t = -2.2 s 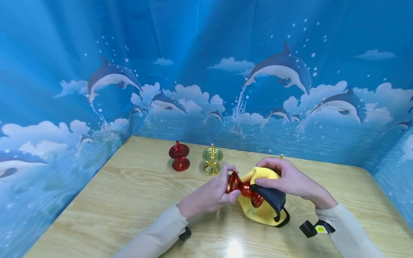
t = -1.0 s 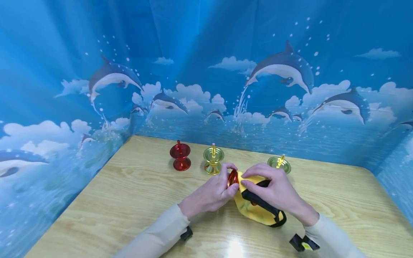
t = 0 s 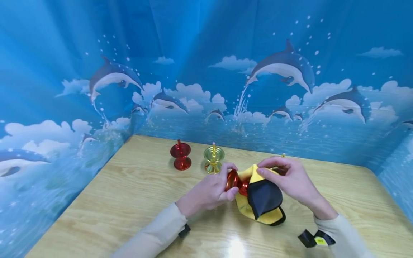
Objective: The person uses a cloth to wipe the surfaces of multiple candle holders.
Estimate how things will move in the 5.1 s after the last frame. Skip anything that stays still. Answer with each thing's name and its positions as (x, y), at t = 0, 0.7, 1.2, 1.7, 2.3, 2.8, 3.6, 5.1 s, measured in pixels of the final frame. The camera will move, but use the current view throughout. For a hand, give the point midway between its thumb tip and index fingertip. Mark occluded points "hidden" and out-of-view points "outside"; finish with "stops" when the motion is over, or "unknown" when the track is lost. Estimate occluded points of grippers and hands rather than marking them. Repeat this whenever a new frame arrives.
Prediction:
red candle holder: (243, 187) (231, 159) (241, 164) (243, 164) (237, 160) (235, 165) (253, 197) (242, 174)
yellow and dark gray cloth: (261, 196) (260, 190) (249, 196) (247, 197) (249, 193) (266, 191) (258, 195) (267, 191)
left hand: (238, 179) (217, 155) (227, 159) (228, 160) (223, 157) (223, 155) (242, 186) (231, 173)
right hand: (258, 169) (263, 178) (239, 183) (238, 178) (247, 179) (281, 167) (251, 180) (284, 166)

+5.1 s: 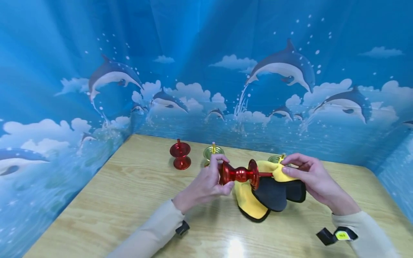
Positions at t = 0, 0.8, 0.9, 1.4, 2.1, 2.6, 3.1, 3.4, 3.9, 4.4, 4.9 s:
red candle holder: (241, 174) (244, 175) (243, 176) (242, 183) (245, 179) (247, 174) (249, 165) stops
yellow and dark gray cloth: (267, 191) (265, 193) (264, 193) (264, 194) (299, 195) (338, 192) (344, 191) (347, 190) (342, 192) (340, 193) (338, 193)
left hand: (231, 173) (239, 179) (241, 180) (247, 185) (246, 175) (248, 172) (250, 163) (248, 162) (245, 163) (228, 176) (210, 163)
right hand: (284, 166) (271, 169) (272, 170) (267, 172) (328, 167) (372, 167) unknown

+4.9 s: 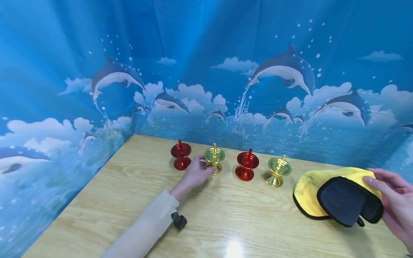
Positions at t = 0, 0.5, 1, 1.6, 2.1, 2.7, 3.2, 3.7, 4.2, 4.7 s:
gold candle holder: (214, 160) (215, 160) (218, 162) (231, 178) (243, 187) (243, 190) (240, 188) (239, 190) (242, 192) (236, 189)
yellow and dark gray cloth: (338, 195) (336, 196) (331, 196) (312, 204) (293, 205) (267, 207) (261, 205) (260, 206) (261, 208) (258, 205)
left hand: (210, 164) (215, 159) (217, 160) (232, 175) (244, 186) (249, 193) (247, 193) (247, 193) (249, 196) (243, 191)
right hand: (367, 174) (364, 175) (352, 178) (327, 191) (301, 195) (267, 190) (253, 192) (251, 196) stops

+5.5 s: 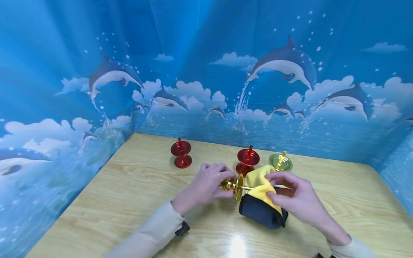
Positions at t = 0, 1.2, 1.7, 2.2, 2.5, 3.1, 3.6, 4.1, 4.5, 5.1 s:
gold candle holder: (230, 185) (235, 187) (233, 188) (230, 186) (235, 188) (230, 188) (221, 178) (233, 192) (235, 192) (236, 192)
yellow and dark gray cloth: (263, 199) (260, 202) (261, 204) (264, 205) (264, 205) (264, 204) (277, 200) (272, 206) (273, 208) (274, 211)
left hand: (236, 187) (241, 188) (239, 190) (236, 189) (240, 190) (235, 190) (226, 182) (237, 196) (240, 195) (241, 196)
right hand: (265, 187) (249, 193) (250, 194) (253, 194) (249, 194) (252, 194) (272, 178) (254, 190) (247, 192) (247, 191)

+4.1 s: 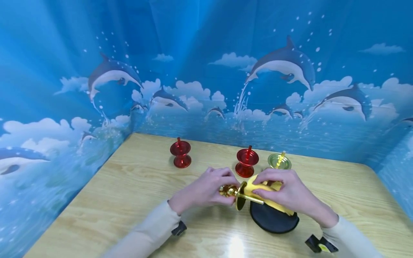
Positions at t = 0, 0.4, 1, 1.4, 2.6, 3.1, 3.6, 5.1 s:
gold candle holder: (232, 191) (234, 192) (236, 191) (236, 195) (229, 178) (231, 178) (229, 176) (234, 191)
yellow and dark gray cloth: (272, 206) (272, 208) (274, 211) (265, 201) (266, 200) (258, 203) (256, 202) (262, 209)
left hand: (237, 196) (239, 195) (240, 196) (240, 202) (234, 181) (237, 180) (236, 178) (239, 193)
right hand: (254, 190) (247, 192) (247, 191) (245, 201) (262, 181) (244, 185) (244, 188) (253, 188)

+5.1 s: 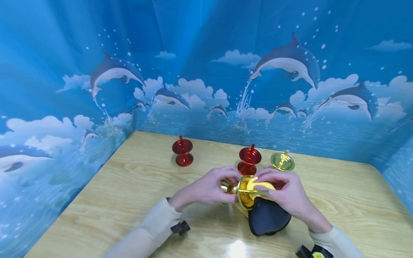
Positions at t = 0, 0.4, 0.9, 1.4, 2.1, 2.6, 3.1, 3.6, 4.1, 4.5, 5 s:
gold candle holder: (237, 190) (240, 186) (242, 183) (240, 176) (232, 166) (239, 166) (245, 166) (244, 168) (248, 166) (252, 173) (250, 181)
yellow and dark gray cloth: (265, 209) (264, 212) (264, 211) (261, 209) (281, 189) (279, 190) (268, 195) (264, 198) (267, 199) (269, 200) (276, 201)
left hand: (241, 193) (246, 189) (242, 187) (232, 171) (226, 162) (234, 165) (242, 168) (239, 161) (244, 169) (249, 177) (246, 182)
right hand: (255, 187) (263, 178) (267, 175) (270, 171) (306, 154) (286, 159) (259, 168) (256, 173) (261, 176) (264, 174) (269, 167)

